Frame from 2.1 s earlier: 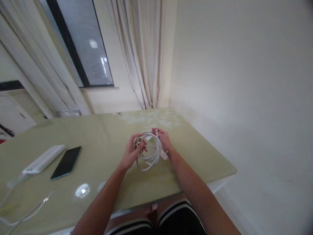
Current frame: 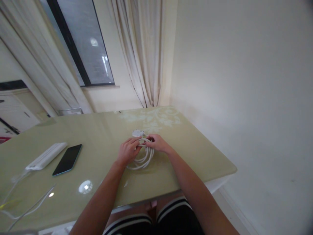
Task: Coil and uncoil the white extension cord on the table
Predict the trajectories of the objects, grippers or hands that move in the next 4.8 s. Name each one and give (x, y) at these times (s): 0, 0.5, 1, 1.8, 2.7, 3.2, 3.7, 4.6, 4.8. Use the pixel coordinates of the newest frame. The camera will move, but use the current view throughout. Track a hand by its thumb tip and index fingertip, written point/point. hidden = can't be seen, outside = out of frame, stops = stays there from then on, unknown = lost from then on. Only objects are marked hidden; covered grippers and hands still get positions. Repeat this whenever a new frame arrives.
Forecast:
white extension cord: (142, 151) (143, 151) (141, 152) (138, 145) (140, 147) (139, 147) (136, 146) (137, 147) (137, 154)
left hand: (141, 145)/(141, 146) (145, 148)/(142, 149) (144, 147)/(140, 151) (120, 134)/(124, 139) (137, 141)/(137, 142) unknown
right hand: (145, 144)/(146, 143) (145, 144)/(146, 143) (143, 143)/(144, 142) (144, 137)/(147, 130) (147, 137)/(146, 137) (149, 134)/(147, 135) (150, 133)/(147, 133) (145, 135)/(144, 142) (138, 143)/(140, 148)

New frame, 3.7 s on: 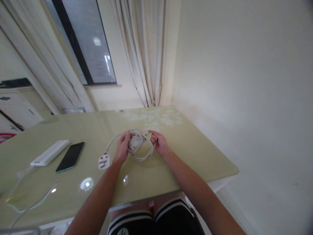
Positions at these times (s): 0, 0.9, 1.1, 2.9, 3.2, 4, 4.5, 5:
white extension cord: (138, 145) (139, 146) (138, 152) hidden (99, 138) (102, 137) stops
left hand: (130, 132)/(133, 133) (131, 133)/(137, 134) (136, 135)/(140, 137) unknown
right hand: (151, 132)/(149, 132) (147, 134)/(146, 141) (140, 142)/(141, 147) (143, 136)/(142, 138) (144, 137)/(142, 138) (137, 146)/(137, 146) (135, 153)/(132, 151) (138, 147)/(137, 145)

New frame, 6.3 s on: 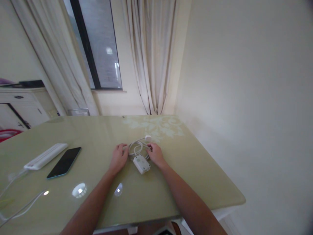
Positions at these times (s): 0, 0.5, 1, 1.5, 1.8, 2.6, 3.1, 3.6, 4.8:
white extension cord: (139, 153) (139, 153) (135, 148) (136, 155) (137, 148) (137, 151) (135, 146) (136, 148) (143, 149)
left hand: (128, 148)/(129, 147) (134, 144)/(130, 138) (122, 139)/(122, 143) unknown
right hand: (147, 149)/(146, 146) (148, 146)/(146, 142) (154, 140)/(153, 137) (144, 150)/(144, 147) (148, 145)/(148, 143) (145, 148)/(144, 147) (160, 135)/(160, 136) (170, 133)/(168, 135) (135, 153)/(136, 146)

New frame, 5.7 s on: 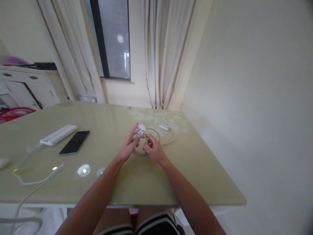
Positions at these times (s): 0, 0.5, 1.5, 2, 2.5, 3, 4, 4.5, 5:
white extension cord: (148, 139) (148, 139) (150, 140) (151, 140) (144, 140) (135, 137) (147, 133) (148, 134) (150, 135)
left hand: (140, 140)/(136, 124) (140, 140)/(142, 135) (142, 139)/(144, 136) (145, 142)/(145, 136) (137, 134)/(133, 130) (121, 132)/(120, 128) (144, 144)/(131, 126) (140, 139)/(137, 127) (130, 130)/(139, 133)
right hand: (145, 145)/(142, 136) (143, 144)/(145, 131) (144, 142)/(144, 146) (140, 146)/(143, 144) (159, 135)/(156, 132) (145, 147)/(148, 144) (154, 134)/(158, 142) (152, 138)/(155, 132) (154, 139)/(155, 140)

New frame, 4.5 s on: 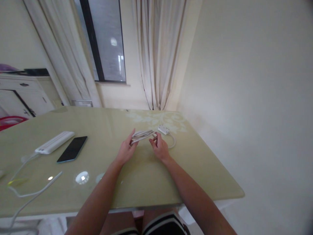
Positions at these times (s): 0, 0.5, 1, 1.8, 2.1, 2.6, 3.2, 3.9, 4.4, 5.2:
white extension cord: (147, 136) (149, 137) (148, 140) (149, 143) (145, 140) (144, 143) (144, 142) (149, 140) (152, 140) (149, 141)
left hand: (139, 141)/(135, 130) (129, 133)/(138, 135) (119, 135)/(118, 135) (150, 150)/(150, 150) (141, 139)/(144, 146) (136, 135)/(140, 143) (142, 140)/(142, 146) (140, 140)/(140, 145) (137, 136)/(141, 138) (138, 136)/(143, 141)
right hand: (150, 139)/(153, 133) (152, 140)/(154, 140) (157, 136)/(158, 135) (152, 139)/(153, 138) (146, 143)/(150, 136) (151, 139)/(151, 139) (146, 143)/(142, 138) (154, 138)/(150, 130) (174, 129)/(173, 126) (147, 142)/(148, 142)

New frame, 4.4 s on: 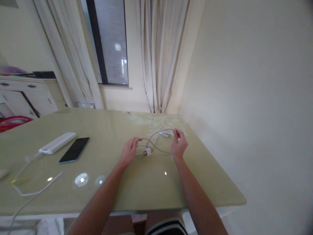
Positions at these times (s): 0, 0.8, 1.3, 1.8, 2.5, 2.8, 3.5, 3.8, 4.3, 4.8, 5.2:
white extension cord: (153, 142) (150, 143) (150, 142) (145, 136) (147, 136) (144, 136) (142, 139) (143, 138) (148, 138) (142, 139) (142, 141)
left hand: (138, 139)/(142, 141) (139, 138)/(143, 144) (137, 137)/(142, 139) (117, 134)/(123, 135) (144, 151)/(141, 146) (138, 148)/(128, 138) (125, 141)/(125, 135) (126, 140)/(126, 135) (133, 140)/(134, 137) (140, 144)/(138, 141) (143, 146)/(142, 144)
right hand: (174, 132)/(174, 130) (148, 144)/(149, 145) (157, 135)/(157, 140) (180, 130)/(177, 132) (178, 132)/(173, 135) (165, 135)/(160, 141) (159, 138)/(156, 143) (159, 138)/(156, 143) (187, 132)/(177, 136) (151, 102)/(145, 108) (138, 127)/(138, 128)

